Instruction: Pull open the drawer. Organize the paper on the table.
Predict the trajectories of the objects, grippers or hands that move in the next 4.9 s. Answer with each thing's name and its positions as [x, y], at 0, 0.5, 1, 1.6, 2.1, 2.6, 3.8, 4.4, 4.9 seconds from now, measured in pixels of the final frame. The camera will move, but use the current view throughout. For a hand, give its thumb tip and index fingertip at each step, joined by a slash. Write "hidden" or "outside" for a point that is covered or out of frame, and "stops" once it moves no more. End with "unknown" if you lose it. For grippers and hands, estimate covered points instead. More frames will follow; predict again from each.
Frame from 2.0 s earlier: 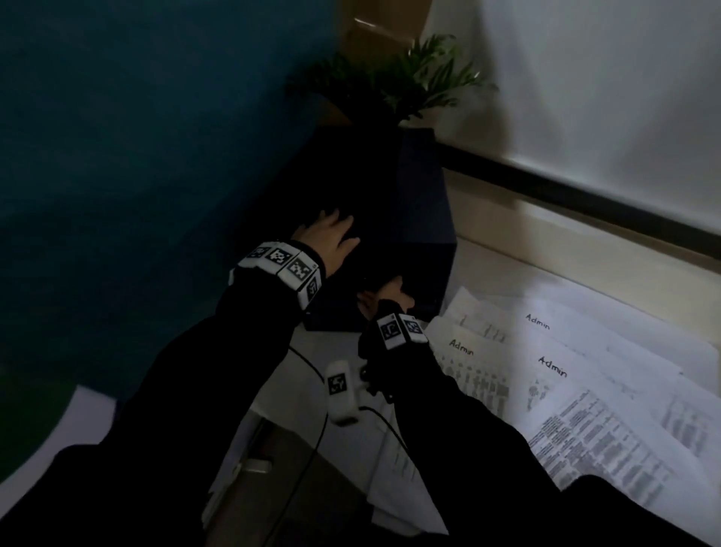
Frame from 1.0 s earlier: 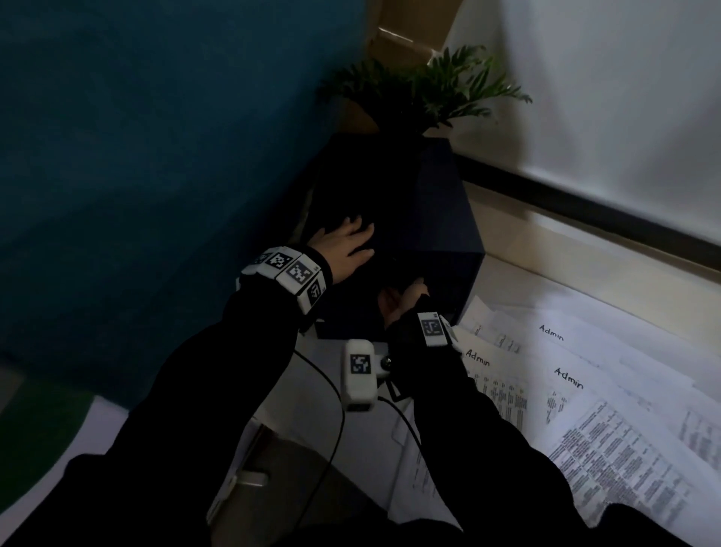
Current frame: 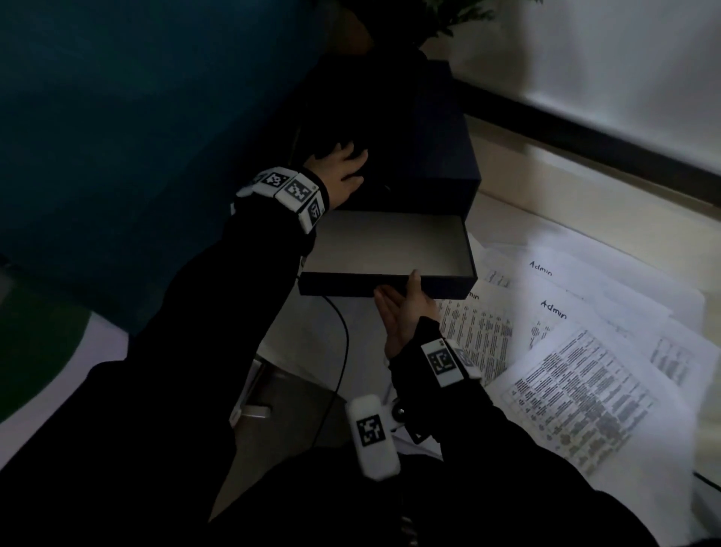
dark blue drawer with white interior: [386, 257] [388, 256] [357, 256] stops
stack of printed white papers: [558, 372] [558, 372] [558, 372] [560, 384] [571, 378] [587, 381] [606, 402] [625, 409] [604, 415]
left hand: [360, 178]/[363, 152] [366, 182]/[366, 150] [537, 207]/[533, 196] [470, 342]/[419, 316] [499, 325]/[493, 333] [563, 347]/[518, 338] [539, 369]/[525, 358] [605, 224]/[600, 236] [716, 196]/[706, 222]
right hand: [413, 272]/[400, 282] [412, 269]/[398, 282] [616, 290]/[608, 288] [593, 422]/[674, 478] [603, 420]/[658, 425] [621, 409]/[644, 433] [653, 450]/[663, 445] [670, 448]/[686, 444] [639, 429]/[668, 449]

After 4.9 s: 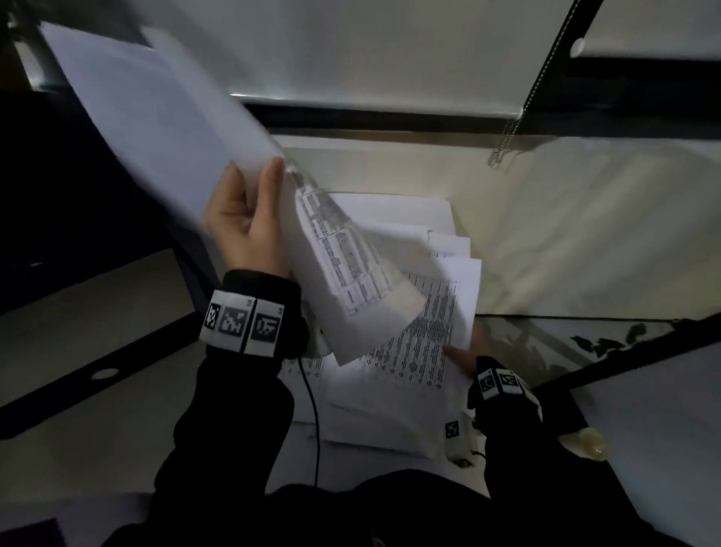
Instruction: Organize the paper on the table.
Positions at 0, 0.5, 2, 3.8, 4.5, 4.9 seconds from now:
stack of printed white papers: [406, 344] [394, 326] [392, 344] [402, 331] [390, 332] [389, 332]
left hand: [280, 164]/[272, 194] [330, 286]/[316, 269] [348, 309]/[335, 293] [360, 346]/[357, 323] [287, 326]/[271, 329] [286, 323]/[272, 323]
right hand: [428, 341]/[462, 338] [441, 324]/[453, 323] [420, 295]/[441, 285] [428, 312]/[454, 305] [433, 324]/[459, 305] [427, 326]/[454, 306]

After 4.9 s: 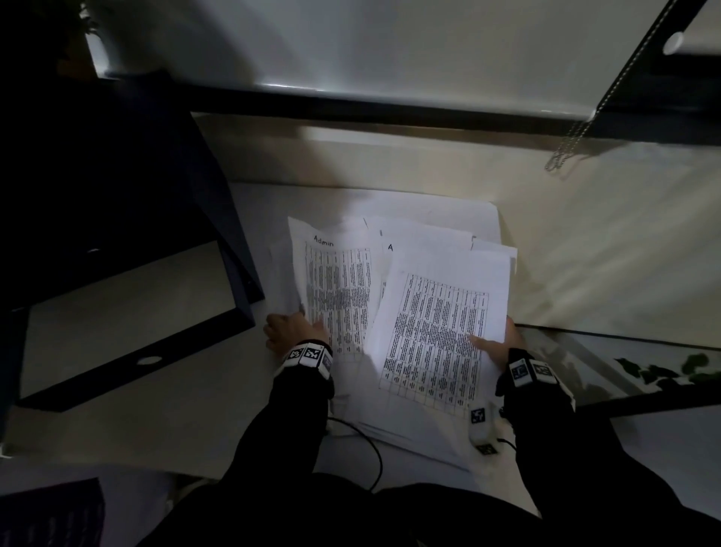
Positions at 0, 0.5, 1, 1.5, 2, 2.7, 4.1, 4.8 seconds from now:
stack of printed white papers: [422, 341] [428, 341] [422, 331] [426, 347] [425, 347] [430, 347] [421, 347] [398, 333]
left hand: [319, 321]/[304, 320] [352, 223]/[339, 239] [395, 322]/[377, 317] [338, 323]/[308, 310] [313, 305]/[293, 319] [310, 183]/[321, 202] [342, 323]/[336, 323] [353, 327]/[342, 304]
right hand: [463, 338]/[493, 318] [463, 337]/[498, 317] [489, 316]/[492, 318] [472, 345]/[479, 332] [457, 342]/[493, 329] [460, 342]/[488, 338] [477, 328]/[497, 315] [453, 323]/[478, 319]

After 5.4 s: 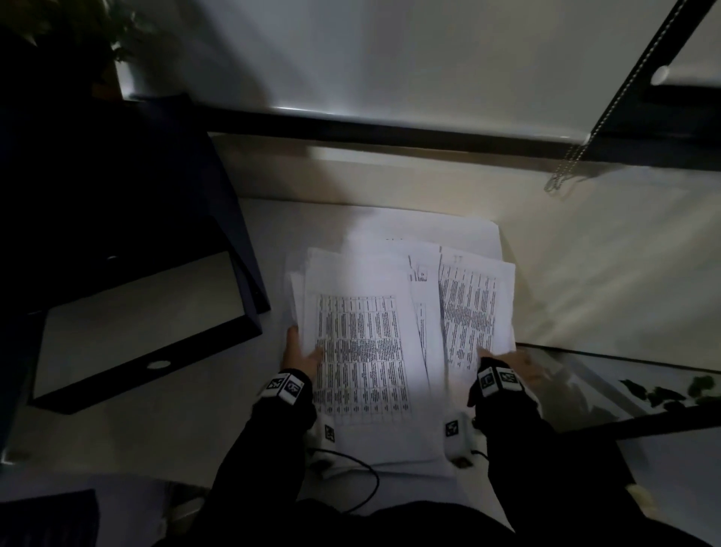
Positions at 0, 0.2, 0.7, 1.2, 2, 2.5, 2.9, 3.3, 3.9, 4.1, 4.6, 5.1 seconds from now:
stack of printed white papers: [374, 353] [377, 352] [380, 361] [381, 379] [361, 363] [382, 363] [372, 375] [352, 375] [341, 381] [343, 378] [345, 369] [348, 356]
left hand: [320, 346]/[301, 325] [323, 341]/[307, 323] [332, 351]/[320, 340] [333, 369]/[330, 364] [325, 360]/[306, 336] [307, 329]/[303, 334] [312, 323]/[301, 334] [312, 368]/[299, 348] [292, 373]/[270, 351] [302, 364]/[276, 345] [296, 327]/[283, 329] [299, 364]/[282, 345]
right hand: [474, 348]/[501, 366] [472, 347]/[497, 367] [457, 337]/[470, 341] [461, 312]/[469, 331] [554, 226]/[549, 224] [429, 330]/[448, 323] [434, 351]/[435, 364] [424, 320]/[431, 325] [412, 320]/[426, 303] [425, 308]/[430, 296] [476, 276]/[487, 262] [424, 323]/[441, 316]

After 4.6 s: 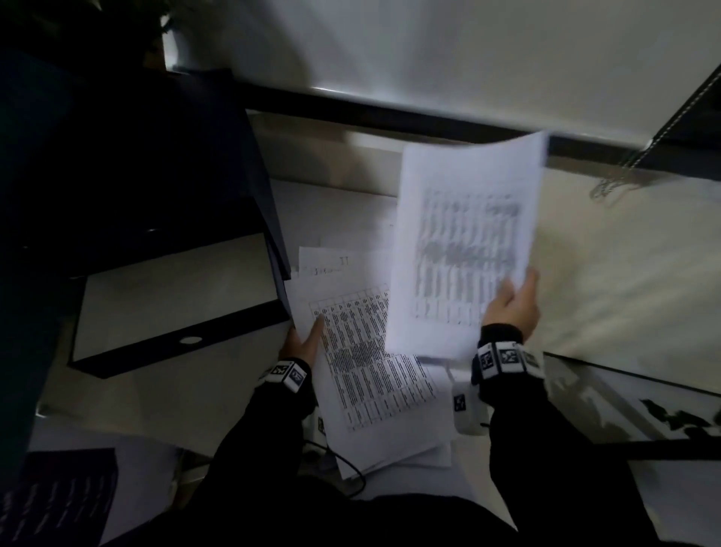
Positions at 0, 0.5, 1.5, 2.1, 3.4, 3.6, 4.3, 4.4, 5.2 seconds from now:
stack of printed white papers: [366, 361] [369, 348] [369, 350] [383, 346] [358, 348] [371, 339] [384, 339] [380, 341] [393, 339]
left hand: [321, 314]/[307, 314] [321, 351]/[304, 330] [327, 344]/[302, 328] [315, 318]/[297, 327] [314, 355]/[291, 333] [331, 336]/[314, 320] [351, 329]/[358, 338] [341, 312]/[360, 337] [351, 340]/[351, 347]
right hand: [513, 281]/[526, 267] [450, 322]/[467, 317] [560, 195]/[558, 197] [445, 338]/[457, 332] [464, 323]/[476, 326] [472, 320]/[488, 318] [444, 299]/[433, 289] [398, 330]/[398, 334] [349, 361]/[366, 342]

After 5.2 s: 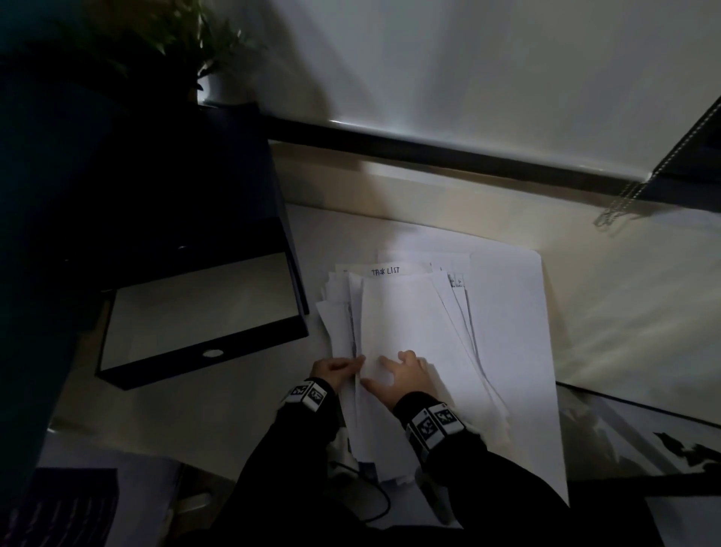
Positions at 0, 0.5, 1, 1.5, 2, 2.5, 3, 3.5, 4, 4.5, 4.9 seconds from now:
stack of printed white papers: [406, 359] [405, 359] [403, 361] [402, 362] [406, 362] [409, 361] [386, 364] [388, 363] [391, 362] [387, 354] [399, 354]
left hand: [364, 359]/[363, 366] [351, 345]/[352, 362] [351, 373]/[356, 369] [370, 376]/[363, 378] [365, 362]/[360, 362] [364, 345]/[354, 361] [344, 368]/[322, 349] [355, 367]/[310, 342] [342, 343]/[320, 328] [341, 329]/[321, 333] [357, 382]/[341, 334]
right hand: [363, 379]/[379, 362] [361, 388]/[385, 360] [358, 393]/[386, 358] [378, 378]/[389, 371] [488, 254]/[505, 245] [453, 343]/[470, 339] [459, 332]/[477, 335] [457, 338]/[479, 335] [521, 280]/[560, 275] [426, 352]/[457, 341] [460, 348]/[463, 350]

